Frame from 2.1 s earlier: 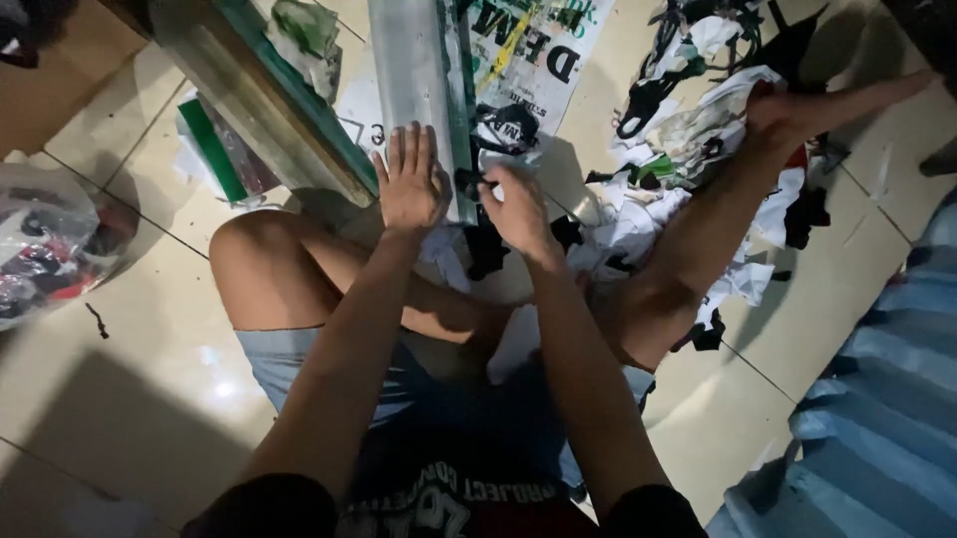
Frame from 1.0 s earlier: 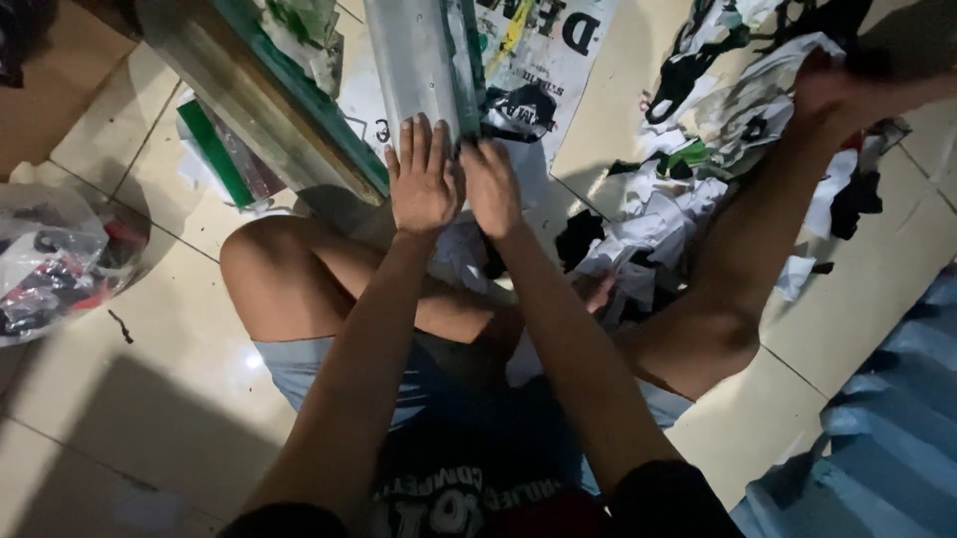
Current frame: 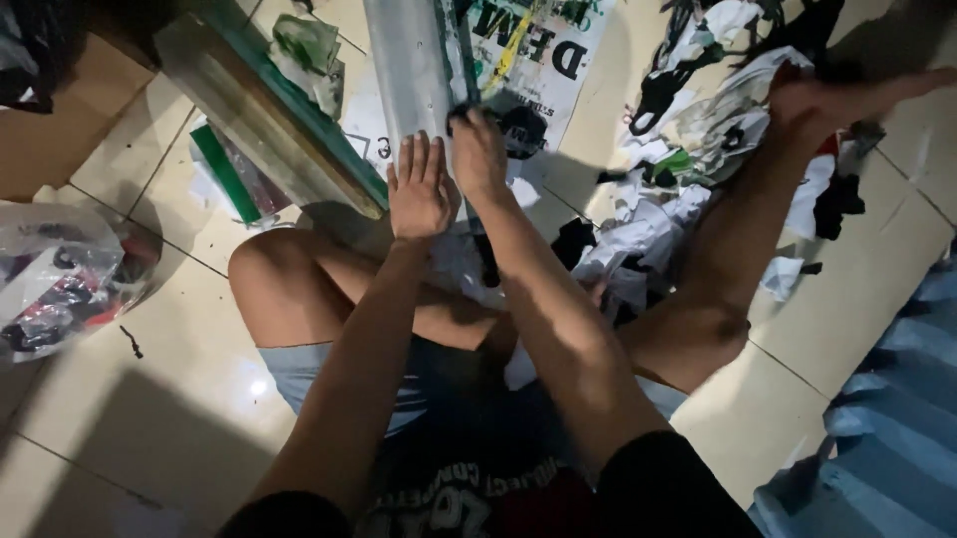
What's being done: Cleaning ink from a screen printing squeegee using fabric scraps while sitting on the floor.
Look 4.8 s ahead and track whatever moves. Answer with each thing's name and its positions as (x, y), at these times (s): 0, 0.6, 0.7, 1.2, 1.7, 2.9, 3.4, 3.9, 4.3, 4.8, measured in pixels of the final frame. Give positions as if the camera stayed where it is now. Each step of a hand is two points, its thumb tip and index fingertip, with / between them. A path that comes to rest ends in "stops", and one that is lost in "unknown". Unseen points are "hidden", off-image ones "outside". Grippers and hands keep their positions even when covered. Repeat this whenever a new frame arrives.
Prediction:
black ink-stained fabric scrap: (459, 115) (494, 190) (482, 194) (478, 147) (471, 107) (466, 150) (537, 205) (543, 160) (498, 113) (479, 111)
aluminium squeegee with green blade: (420, 87) (430, 104) (429, 99) (425, 100) (431, 101) (424, 97) (441, 111) (436, 104) (431, 101) (432, 96)
left hand: (446, 178)/(438, 139) (444, 183)/(439, 142) (448, 185)/(439, 141) (460, 183)/(436, 139) (465, 185)/(444, 139) (450, 172)/(436, 137) (449, 167)/(440, 133) (459, 182)/(443, 136) stops
right hand: (457, 135)/(456, 134) (488, 205)/(487, 195) (479, 206)/(474, 197) (469, 157)/(471, 152) (466, 126)/(462, 113) (469, 166)/(463, 169) (534, 208)/(533, 193) (537, 162)/(542, 154) (490, 113)/(500, 110) (476, 105)/(485, 103)

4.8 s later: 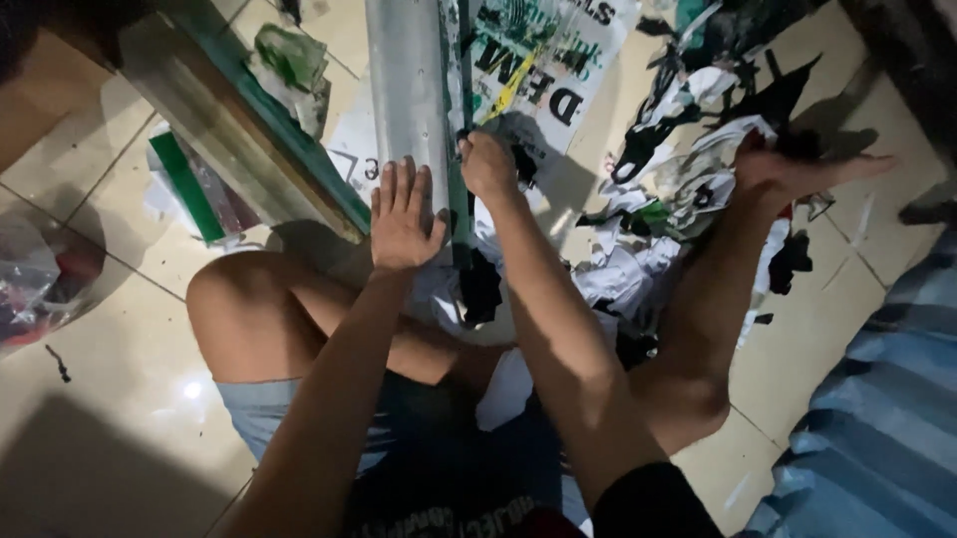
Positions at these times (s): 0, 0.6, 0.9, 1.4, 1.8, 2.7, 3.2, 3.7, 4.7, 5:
black ink-stained fabric scrap: (464, 142) (467, 214) (485, 199) (480, 248) (460, 244) (463, 238) (460, 195) (473, 259) (449, 257) (453, 252)
aluminium squeegee with green blade: (419, 127) (422, 125) (424, 140) (424, 140) (422, 133) (430, 134) (428, 132) (458, 144) (444, 145) (444, 145)
left hand: (441, 218)/(424, 167) (437, 209)/(423, 165) (422, 211)/(426, 168) (432, 216)/(423, 175) (437, 215)/(424, 175) (439, 217)/(431, 175) (441, 220)/(431, 175) (431, 231)/(432, 213) (438, 257)/(437, 260) (434, 257)/(429, 262)
right hand: (462, 137)/(470, 134) (463, 223)/(468, 222) (478, 200)/(485, 193) (480, 244)/(486, 245) (458, 238)/(467, 243) (461, 234)/(469, 243) (447, 200)/(455, 209) (487, 255)/(468, 262) (462, 259)/(464, 260) (472, 256)/(472, 257)

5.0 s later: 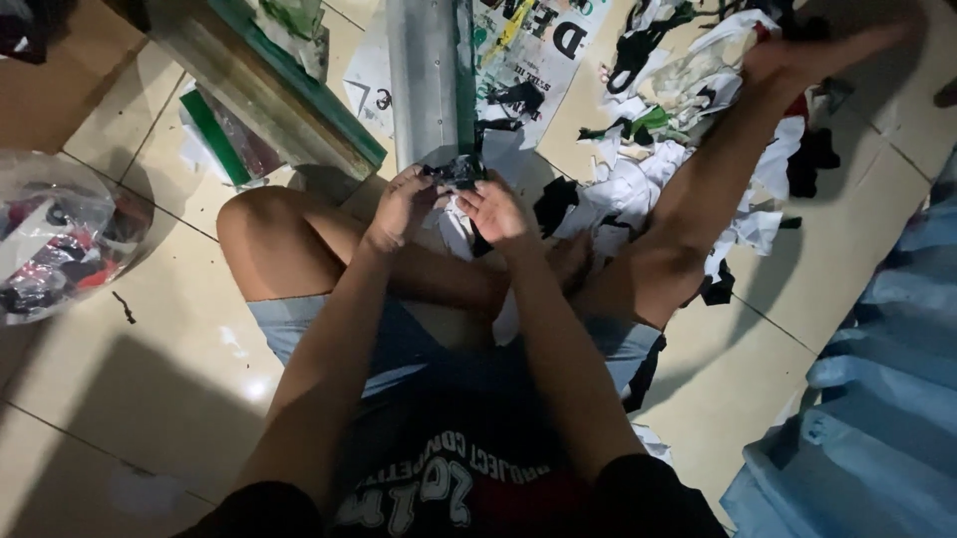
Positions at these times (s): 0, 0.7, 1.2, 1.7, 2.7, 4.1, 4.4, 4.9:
black ink-stained fabric scrap: (456, 175) (447, 166) (457, 173) (471, 163) (451, 156) (473, 169) (470, 169) (454, 151)
left hand: (436, 174)/(433, 179) (407, 163)/(420, 171) (430, 151)/(432, 138) (439, 134)/(440, 124) (437, 135)/(449, 140) (458, 148)/(453, 168) (462, 140)/(456, 158) (454, 136)/(446, 144)
right hand: (477, 184)/(477, 185) (473, 173)/(475, 178) (497, 174)/(486, 174) (511, 164)/(515, 155) (462, 167)/(473, 160) (485, 153)/(484, 159) (501, 150)/(498, 154) (467, 178)/(461, 185)

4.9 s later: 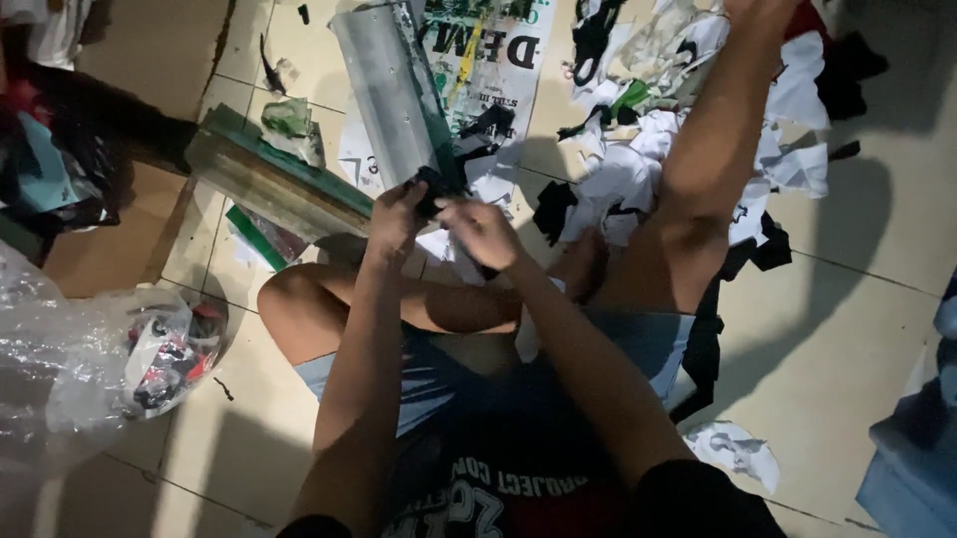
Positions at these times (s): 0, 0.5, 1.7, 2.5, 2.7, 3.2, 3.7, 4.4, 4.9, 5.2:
black ink-stained fabric scrap: (431, 191) (445, 179) (434, 175) (461, 144) (464, 138) (403, 144) (449, 165) (434, 156) (476, 160) (423, 165)
left hand: (428, 178)/(429, 185) (428, 171)/(436, 189) (404, 152)/(411, 185) (263, 185)/(351, 120) (286, 185)/(378, 127) (328, 168)/(415, 143) (299, 181)/(367, 160) (424, 160)/(424, 173) (283, 196)/(346, 135) (292, 194)/(353, 123)
right hand: (443, 213)/(441, 221) (451, 163)/(459, 181) (463, 140)/(462, 155) (476, 140)/(482, 134) (480, 136)/(481, 118) (413, 184)/(395, 159) (473, 157)/(468, 151) (497, 166)/(463, 166) (474, 148)/(480, 148) (434, 188)/(417, 156)

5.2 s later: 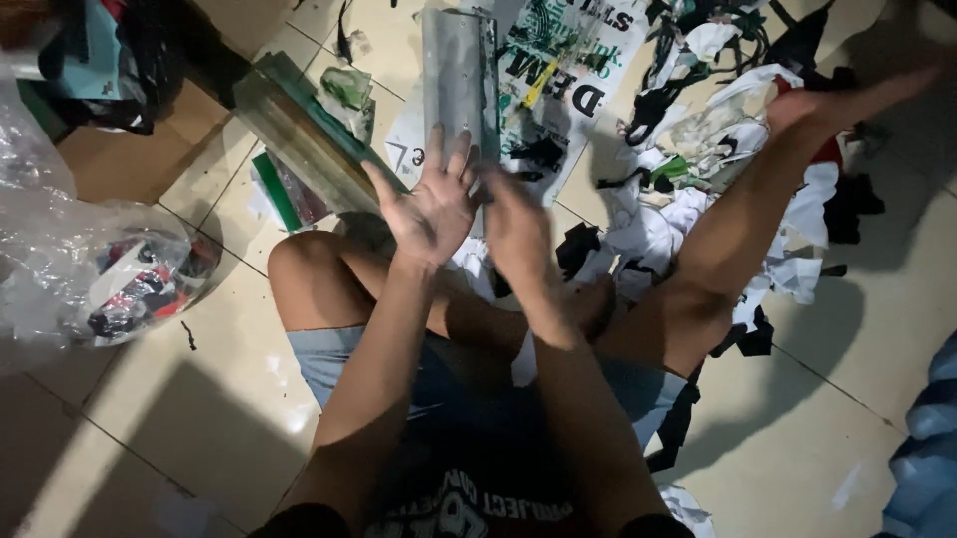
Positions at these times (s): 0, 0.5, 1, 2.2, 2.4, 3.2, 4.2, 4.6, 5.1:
black ink-stained fabric scrap: (487, 182) (478, 229) (494, 233) (543, 200) (536, 204) (497, 200) (493, 221) (492, 192) (537, 193)
left hand: (359, 172)/(439, 125) (364, 160)/(414, 137) (473, 225)/(474, 217) (462, 171)/(440, 141) (463, 172)/(441, 141) (474, 188)/(462, 149) stops
right hand: (490, 206)/(485, 173) (483, 227)/(478, 229) (515, 222)/(512, 228) (549, 195)/(558, 188) (541, 199)/(545, 195) (485, 199)/(499, 209) (493, 219)/(496, 224) (487, 193)/(493, 206) (535, 194)/(540, 200)

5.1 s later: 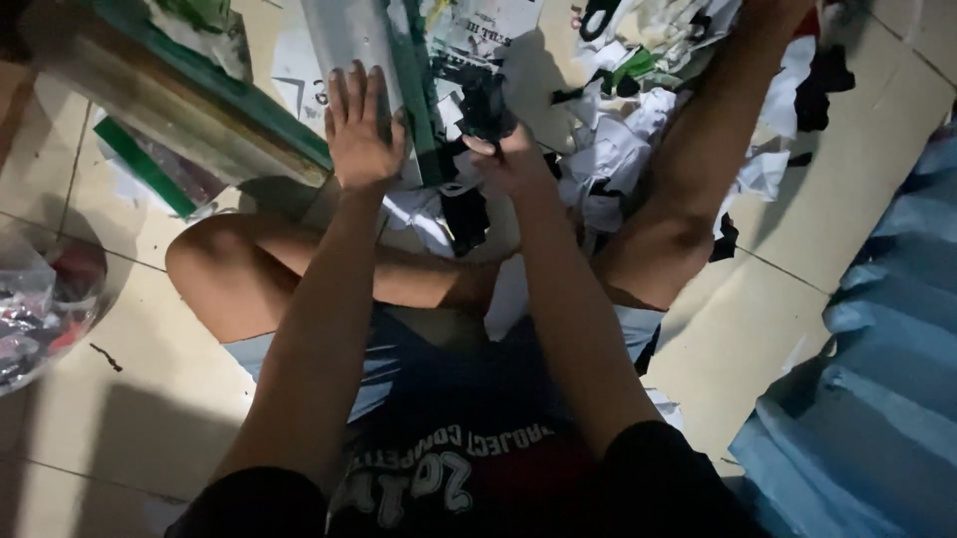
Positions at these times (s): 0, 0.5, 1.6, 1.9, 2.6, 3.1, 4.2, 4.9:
black ink-stained fabric scrap: (483, 114) (458, 53) (416, 82) (426, 115) (423, 81) (451, 162) (458, 178) (435, 175)
aluminium squeegee with green blade: (374, 52) (368, 38) (348, 44) (352, 49) (360, 41) (357, 51) (369, 67) (367, 63)
left hand: (400, 110)/(374, 66) (401, 117)/(372, 67) (380, 106)/(360, 66) (390, 112)/(362, 67) (396, 108)/(372, 65) (384, 110)/(361, 67) (404, 121)/(364, 80) (404, 126)/(366, 82)
right hand: (481, 116)/(488, 123) (454, 59)/(457, 68) (404, 88)/(426, 117) (416, 123)/(415, 130) (410, 94)/(426, 118) (457, 170)/(453, 160) (460, 199)/(465, 207) (434, 177)/(445, 188)

